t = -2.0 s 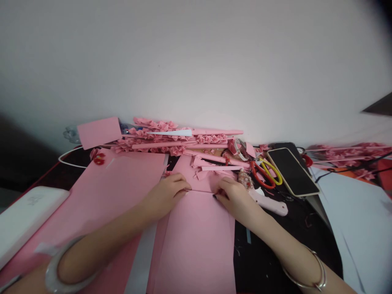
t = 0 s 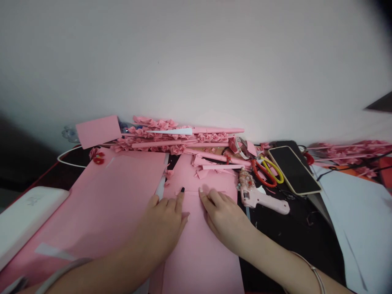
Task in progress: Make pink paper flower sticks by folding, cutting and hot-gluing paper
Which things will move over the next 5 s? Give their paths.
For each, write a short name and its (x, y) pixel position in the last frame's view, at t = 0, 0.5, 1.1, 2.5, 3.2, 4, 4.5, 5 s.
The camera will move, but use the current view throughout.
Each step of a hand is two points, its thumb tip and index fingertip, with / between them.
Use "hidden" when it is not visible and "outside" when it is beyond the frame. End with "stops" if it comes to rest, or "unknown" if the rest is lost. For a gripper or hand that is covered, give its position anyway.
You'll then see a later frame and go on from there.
left hand: (185, 211)/(184, 195) (195, 209)/(199, 193) (186, 209)/(181, 194) (183, 192)/(187, 203) (178, 207)/(181, 205) (184, 199)/(187, 204) (181, 201)/(186, 204) (179, 204)/(180, 205)
right hand: (210, 209)/(199, 191) (217, 207)/(208, 191) (225, 206)/(222, 203) (222, 199)/(217, 203) (224, 211)/(216, 198) (226, 200)/(219, 198) (225, 202)/(220, 204) (227, 205)/(223, 203)

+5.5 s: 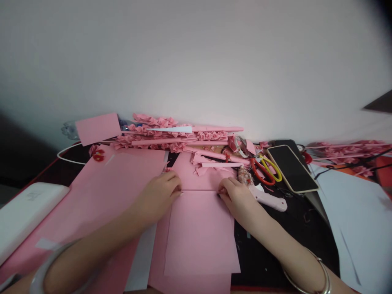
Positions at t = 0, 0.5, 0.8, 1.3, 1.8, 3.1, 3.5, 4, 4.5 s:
pink paper sheet with folded edge: (202, 229) (200, 230) (200, 230) (200, 229) (200, 228) (200, 223) (202, 218) stops
left hand: (179, 188)/(178, 195) (175, 203)/(182, 206) (188, 205)/(193, 202) (179, 191)/(177, 201) (180, 189)/(182, 199) (181, 189)/(181, 195) (179, 197)/(177, 206) (188, 202)/(189, 201) (176, 189)/(172, 201)
right hand: (224, 193)/(220, 191) (225, 205)/(217, 202) (212, 206)/(204, 194) (225, 195)/(220, 195) (224, 194)/(218, 196) (219, 194)/(217, 194) (227, 197)/(220, 201) (218, 201)/(209, 190) (223, 192)/(220, 192)

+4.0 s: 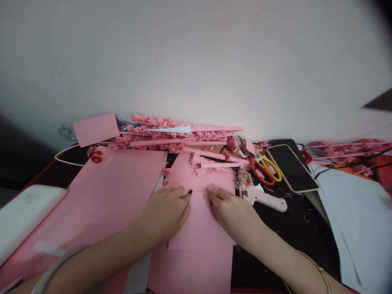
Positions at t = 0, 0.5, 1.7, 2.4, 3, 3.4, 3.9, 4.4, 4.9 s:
left hand: (187, 203)/(188, 203) (175, 190)/(170, 202) (180, 208)/(177, 216) (175, 194)/(182, 200) (190, 208)/(192, 206) (177, 199)/(173, 208) (176, 190)/(173, 199) (174, 198)/(178, 206) (191, 209)/(193, 207)
right hand: (217, 202)/(208, 191) (223, 193)/(219, 193) (229, 207)/(224, 204) (224, 197)/(220, 196) (206, 209)/(202, 195) (226, 210)/(222, 208) (223, 197)/(220, 195) (226, 201)/(222, 206) (209, 210)/(202, 196)

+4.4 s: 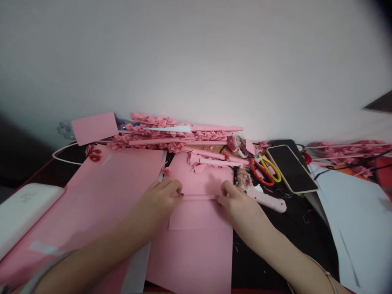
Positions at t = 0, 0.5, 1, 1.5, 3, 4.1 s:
pink paper sheet with folded edge: (200, 212) (197, 212) (199, 211) (200, 210) (199, 206) (200, 204)
left hand: (173, 198)/(177, 206) (190, 209)/(192, 207) (174, 196)/(168, 211) (173, 192)/(175, 200) (175, 194)/(176, 202) (175, 198)/(171, 209)
right hand: (226, 201)/(221, 206) (208, 210)/(201, 196) (223, 200)/(221, 202) (223, 195)/(220, 199) (222, 194)/(218, 199) (227, 198)/(222, 203)

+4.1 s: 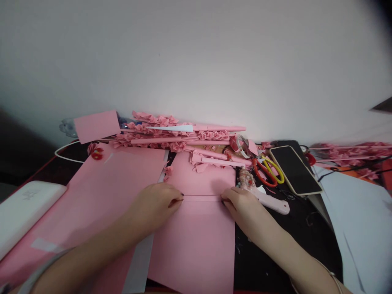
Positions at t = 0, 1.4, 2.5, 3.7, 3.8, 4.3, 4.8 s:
pink paper sheet with folded edge: (202, 204) (201, 204) (204, 204) (193, 189) (192, 188) (191, 200) (193, 199)
pale pink decorated hot glue gun: (257, 194) (257, 194) (257, 194) (253, 192) (252, 192) (266, 186) (222, 197)
left hand: (177, 198)/(173, 209) (177, 199)/(168, 214) (187, 204)/(194, 209) unknown
right hand: (229, 199)/(224, 204) (233, 209)/(228, 208) (231, 200)/(226, 205) (267, 201)/(257, 180) (263, 202)/(254, 185) (263, 198)/(254, 190) (225, 207)/(227, 211)

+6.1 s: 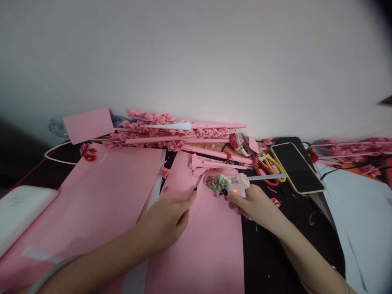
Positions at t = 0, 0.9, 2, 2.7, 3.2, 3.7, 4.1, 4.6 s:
pale pink decorated hot glue gun: (228, 185) (226, 188) (218, 210) (217, 214) (216, 219) (213, 227) (211, 230) (214, 222)
right hand: (230, 194)/(236, 206) (229, 198)/(234, 211) (224, 218)/(228, 228) (223, 223)/(226, 229) (222, 228)/(225, 234) (219, 237)/(218, 245) (218, 241)/(216, 250) (220, 231)/(218, 238)

